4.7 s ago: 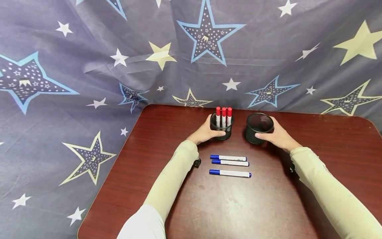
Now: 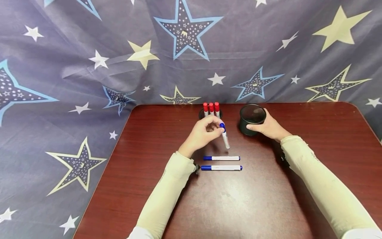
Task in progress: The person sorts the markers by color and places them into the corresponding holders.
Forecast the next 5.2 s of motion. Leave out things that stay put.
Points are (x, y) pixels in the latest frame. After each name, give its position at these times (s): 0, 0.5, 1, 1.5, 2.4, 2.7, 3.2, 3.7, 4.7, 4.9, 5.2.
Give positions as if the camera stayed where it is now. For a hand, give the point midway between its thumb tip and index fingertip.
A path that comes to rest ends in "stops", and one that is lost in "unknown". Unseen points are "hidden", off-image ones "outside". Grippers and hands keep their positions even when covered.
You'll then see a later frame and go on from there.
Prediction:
white marker with blue cap: (225, 136) (241, 117) (255, 106) (257, 114) stops
left hand: (218, 128) (234, 110) (251, 98) (254, 107) (258, 106) (258, 104) (252, 104) (220, 142) (202, 156) (202, 155) (204, 151)

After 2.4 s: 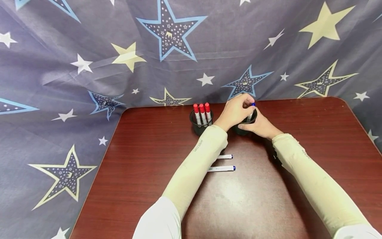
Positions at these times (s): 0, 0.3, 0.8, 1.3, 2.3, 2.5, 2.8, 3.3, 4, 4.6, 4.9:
white marker with blue cap: (220, 157) (220, 157) (220, 157) (220, 157) (215, 158) (216, 156) (217, 154) (217, 147) (219, 141) (232, 112) (240, 104)
left hand: (248, 105) (248, 103) (241, 104) (211, 144) (194, 158) (195, 157) (195, 154) (200, 143) (211, 133) (227, 105) (234, 97)

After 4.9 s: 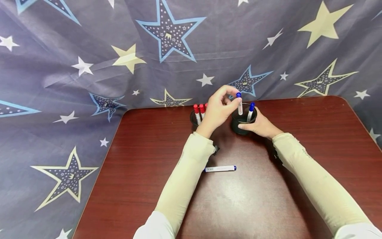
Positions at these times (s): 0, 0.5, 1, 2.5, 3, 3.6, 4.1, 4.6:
white marker with blue cap: (240, 104) (243, 112) stops
left hand: (234, 97) (238, 105) (239, 106) (242, 103) (236, 107) (199, 165) (194, 171) (199, 165)

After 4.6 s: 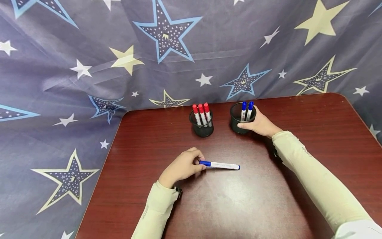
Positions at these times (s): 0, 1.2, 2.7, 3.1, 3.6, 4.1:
white marker with blue cap: (220, 165) (226, 133) (239, 111) stops
left hand: (199, 165) (221, 124) (236, 101) (236, 101) stops

